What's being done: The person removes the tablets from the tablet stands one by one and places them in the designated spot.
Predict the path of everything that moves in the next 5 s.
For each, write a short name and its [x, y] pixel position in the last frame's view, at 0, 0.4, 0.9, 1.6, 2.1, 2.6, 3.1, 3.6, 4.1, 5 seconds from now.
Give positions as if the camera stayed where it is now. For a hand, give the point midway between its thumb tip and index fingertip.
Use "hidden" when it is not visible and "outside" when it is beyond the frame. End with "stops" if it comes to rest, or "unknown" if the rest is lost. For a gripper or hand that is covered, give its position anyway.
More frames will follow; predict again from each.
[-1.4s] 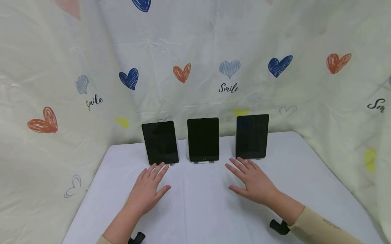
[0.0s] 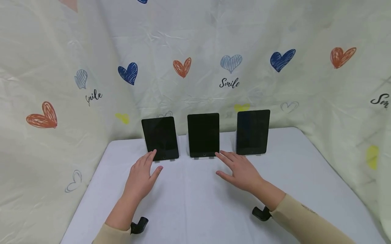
left hand: [163, 159] [159, 157] [157, 154] [155, 154] [153, 151] unknown
right hand: [221, 164] [217, 163] [213, 160] [209, 156] [205, 155] [200, 155] [197, 153] [194, 151] [192, 149] [183, 140]

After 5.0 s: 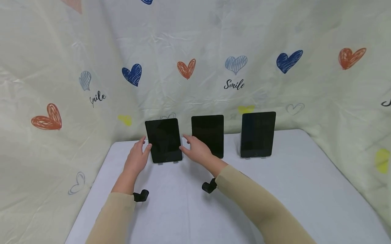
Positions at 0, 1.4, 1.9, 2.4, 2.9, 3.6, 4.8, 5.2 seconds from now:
black tablet: [164, 141] [163, 142] [162, 142] [163, 142] [164, 145] [168, 153] [167, 181] [166, 187]
left hand: [152, 140] [152, 141] [151, 141] [151, 141] [152, 142] [155, 150] [154, 175] [155, 181]
right hand: [187, 142] [184, 140] [183, 139] [184, 138] [186, 140] [189, 148] [187, 174] [187, 180]

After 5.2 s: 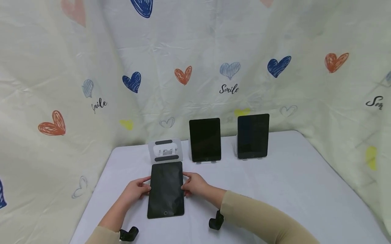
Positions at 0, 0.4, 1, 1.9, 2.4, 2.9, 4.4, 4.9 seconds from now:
left hand: [155, 184] [155, 187] [154, 190] [153, 189] [152, 182] [159, 177] [184, 162] [189, 154]
right hand: [186, 182] [186, 184] [185, 187] [186, 187] [189, 183] [195, 178] [229, 155] [231, 151]

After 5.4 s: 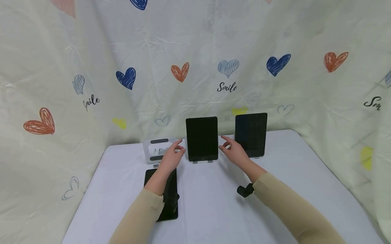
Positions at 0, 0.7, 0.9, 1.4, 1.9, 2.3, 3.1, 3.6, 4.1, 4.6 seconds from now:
black tablet: [202, 139] [202, 139] [202, 140] [202, 139] [203, 140] [202, 140] [203, 140] [203, 141] [204, 145] [205, 152]
left hand: [188, 144] [192, 135] [193, 134] [193, 135] [192, 136] [192, 136] [192, 136] [193, 137] [193, 140] [194, 147]
right hand: [225, 141] [222, 134] [221, 133] [221, 133] [222, 135] [223, 134] [223, 134] [225, 135] [226, 138] [227, 144]

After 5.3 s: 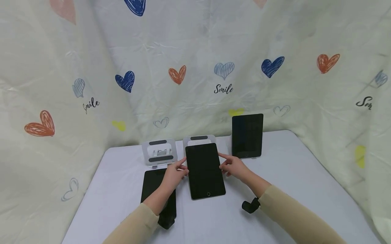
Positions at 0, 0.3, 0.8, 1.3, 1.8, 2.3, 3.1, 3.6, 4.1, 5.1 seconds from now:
black tablet: [205, 171] [206, 176] [207, 183] [206, 185] [206, 187] [206, 189] stops
left hand: [192, 164] [193, 169] [193, 176] [193, 179] [194, 182] [194, 184] [194, 184] [194, 184] [194, 181] [208, 162]
right hand: [224, 160] [225, 165] [225, 173] [224, 175] [224, 177] [225, 179] [225, 180] [224, 179] [227, 177] [241, 162]

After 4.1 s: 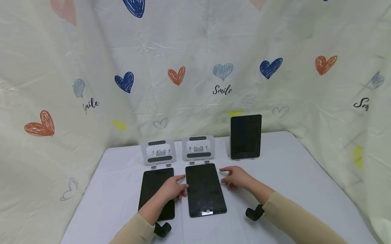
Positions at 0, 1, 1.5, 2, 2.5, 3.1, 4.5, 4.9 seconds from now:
left hand: [192, 181] [206, 162] [216, 151] [225, 144] [233, 136] [237, 134] stops
right hand: [226, 177] [240, 162] [254, 147] [262, 138] [266, 131] stops

